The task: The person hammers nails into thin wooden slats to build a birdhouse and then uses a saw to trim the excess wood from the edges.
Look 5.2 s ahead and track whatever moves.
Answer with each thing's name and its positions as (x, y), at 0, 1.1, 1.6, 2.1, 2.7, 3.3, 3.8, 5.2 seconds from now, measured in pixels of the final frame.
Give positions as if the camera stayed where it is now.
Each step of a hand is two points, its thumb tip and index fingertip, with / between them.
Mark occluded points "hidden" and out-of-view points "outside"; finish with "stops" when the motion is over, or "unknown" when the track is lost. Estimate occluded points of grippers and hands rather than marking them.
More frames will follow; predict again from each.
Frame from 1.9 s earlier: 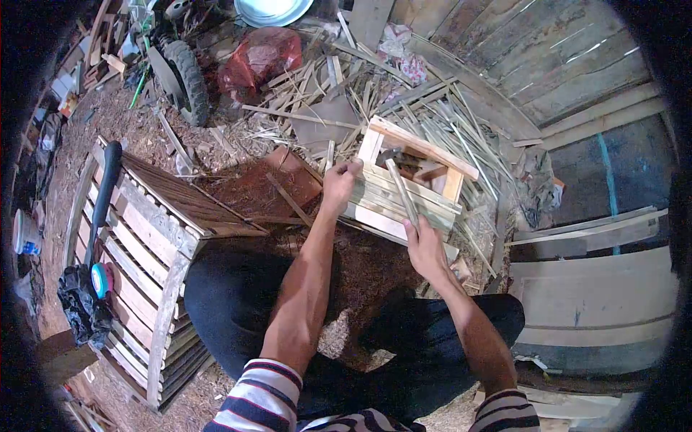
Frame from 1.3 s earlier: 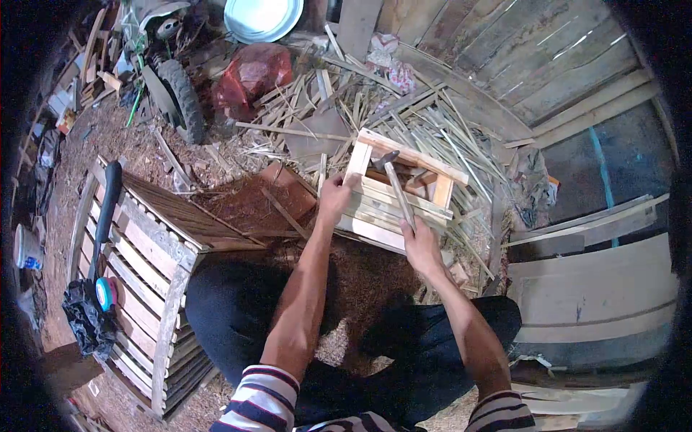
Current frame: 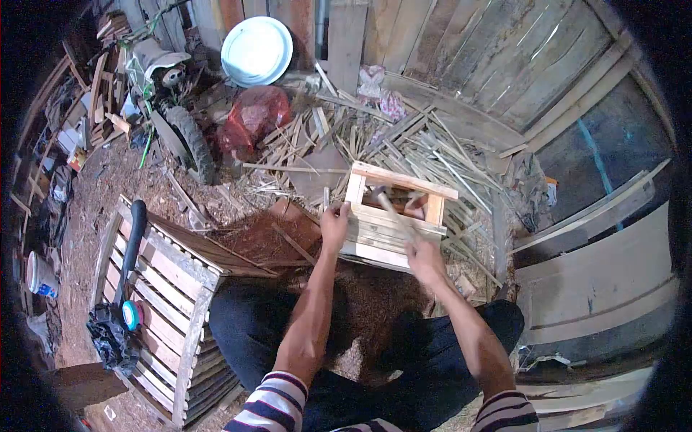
wooden-handled hammer: (398, 221) (459, 228) (454, 227) (544, 225) (479, 291) (470, 290) (477, 288) (503, 256)
left hand: (348, 204)/(344, 208) (345, 207)/(341, 210) (392, 227)/(387, 211) (470, 280)/(474, 272) (455, 290)/(458, 286) (461, 291)/(463, 289) (463, 288)/(467, 288) (445, 229)/(440, 227)
right hand: (409, 245)/(415, 242) (439, 238)/(448, 235) (438, 236)/(442, 235) (542, 231)/(531, 239) (471, 296)/(472, 299) (463, 297)/(465, 302) (468, 293)/(468, 295) (498, 261)/(496, 261)

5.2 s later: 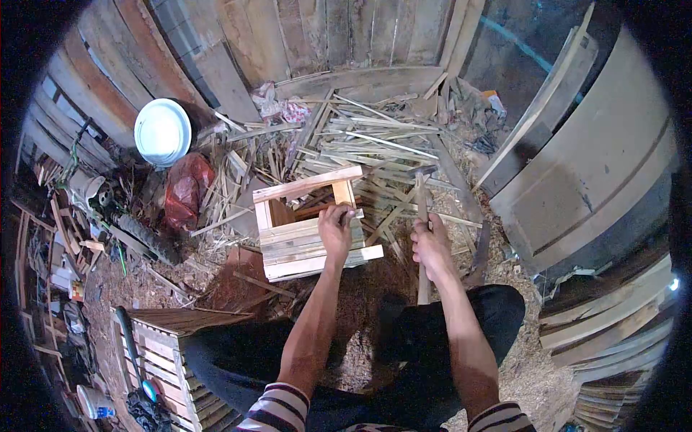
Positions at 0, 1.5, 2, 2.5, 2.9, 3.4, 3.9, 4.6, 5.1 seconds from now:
wooden-handled hammer: (423, 211) (408, 219) (402, 219) (384, 227) (388, 225) (379, 232) (376, 232) stops
right hand: (416, 220)/(418, 219) (407, 230)/(414, 224) (401, 233)/(406, 228) (386, 245)/(393, 236) (389, 242)/(396, 234) (384, 253)/(391, 246) (385, 257)/(392, 254) stops

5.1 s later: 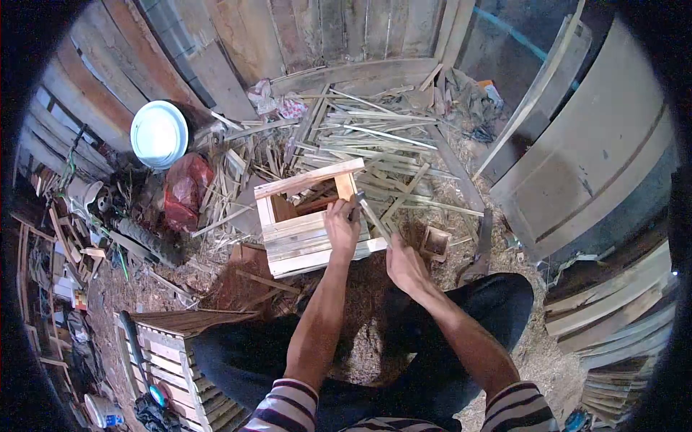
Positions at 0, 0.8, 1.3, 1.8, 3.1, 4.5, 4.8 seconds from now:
wooden-handled hammer: (377, 224) (401, 216) (378, 220) (383, 217) (382, 204) (386, 205) (388, 204)
left hand: (356, 211)/(355, 206) (346, 204)/(334, 205) (346, 204)/(336, 206) (346, 204)/(337, 208) (344, 203)/(336, 207) (357, 201)/(352, 192) (357, 202)/(358, 197)
right hand: (390, 247)/(396, 242) (398, 236)/(402, 236) (383, 240)/(394, 241) (385, 244)/(395, 243) (369, 215)/(373, 210) (373, 218)/(374, 213) (372, 220)/(374, 212)

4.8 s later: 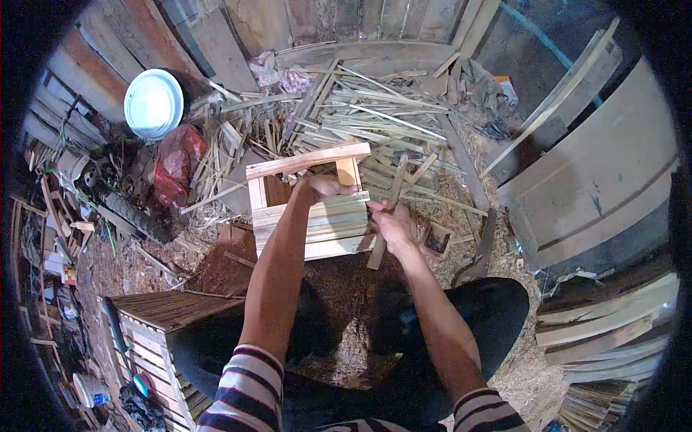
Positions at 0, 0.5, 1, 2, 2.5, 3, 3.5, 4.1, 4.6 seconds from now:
wooden-handled hammer: (394, 197) (392, 200) (390, 204) (393, 199) (391, 198) (392, 196) (394, 195) (386, 222) (384, 220)
left hand: (359, 191)/(361, 184) (353, 198)/(348, 190) (357, 199)/(351, 192) (360, 194)/(359, 186) (360, 193)/(360, 181) (351, 197)/(343, 191) (359, 197)/(349, 195) stops
right hand: (374, 213)/(378, 205) (373, 211)/(377, 201) (375, 219)/(377, 213) (382, 213)/(383, 210) (377, 216)/(381, 207) (376, 214)/(381, 209) (379, 206)/(384, 207) (391, 250)/(400, 249) (388, 250)/(398, 247)

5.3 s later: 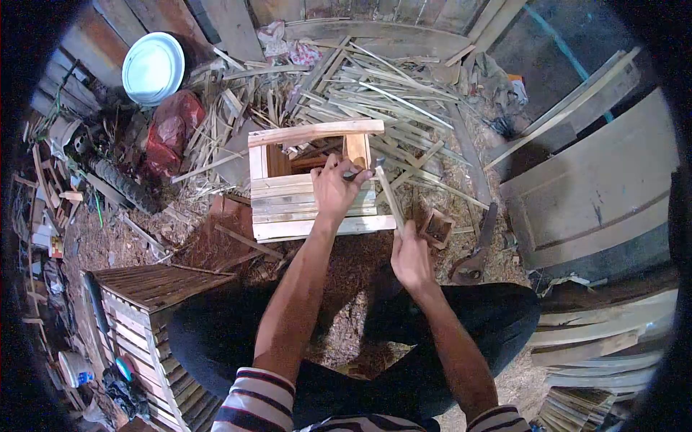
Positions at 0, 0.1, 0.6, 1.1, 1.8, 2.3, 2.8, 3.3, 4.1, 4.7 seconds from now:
wooden-handled hammer: (393, 202) (394, 197) (396, 196) (401, 193) (393, 199) (415, 183) (405, 173) (395, 178) (363, 177) (360, 178)
slatted wooden birdhouse: (314, 183) (314, 181) (314, 181) (314, 183) (315, 183) (302, 174) (262, 180) (286, 176) stops
left hand: (372, 177)/(354, 174) (372, 176)/(354, 173) (367, 175)/(353, 174) (341, 163)/(331, 165) (350, 173)/(337, 171) (336, 160)/(329, 159) (271, 151)/(263, 174) (311, 145)/(302, 162) (323, 154)/(315, 154) (324, 155)/(314, 157)
right hand: (399, 231)/(408, 226) (398, 232)/(407, 226) (401, 227)/(409, 225) (401, 228)/(411, 225) (399, 231)/(408, 232) (409, 210)/(416, 215) (400, 202)/(406, 208) (394, 207)/(401, 210) (366, 201)/(378, 197) (366, 204)/(376, 197)

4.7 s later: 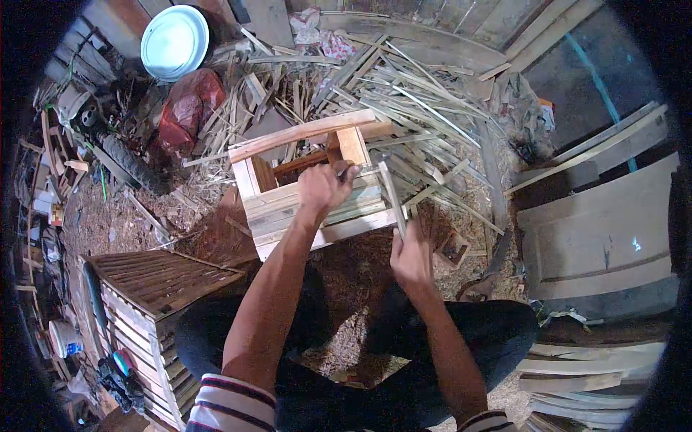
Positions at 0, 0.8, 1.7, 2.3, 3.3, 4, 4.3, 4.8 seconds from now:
wooden-handled hammer: (395, 201) (404, 189) (398, 202) (392, 203) (404, 195) (396, 205) (391, 207) (400, 196)
left hand: (359, 169)/(346, 168) (361, 170)/(349, 170) (361, 170)/(349, 170) (359, 170)/(349, 171) (359, 170)/(349, 169) (356, 169)/(347, 170) (359, 170)/(349, 170) (360, 168)/(357, 157)

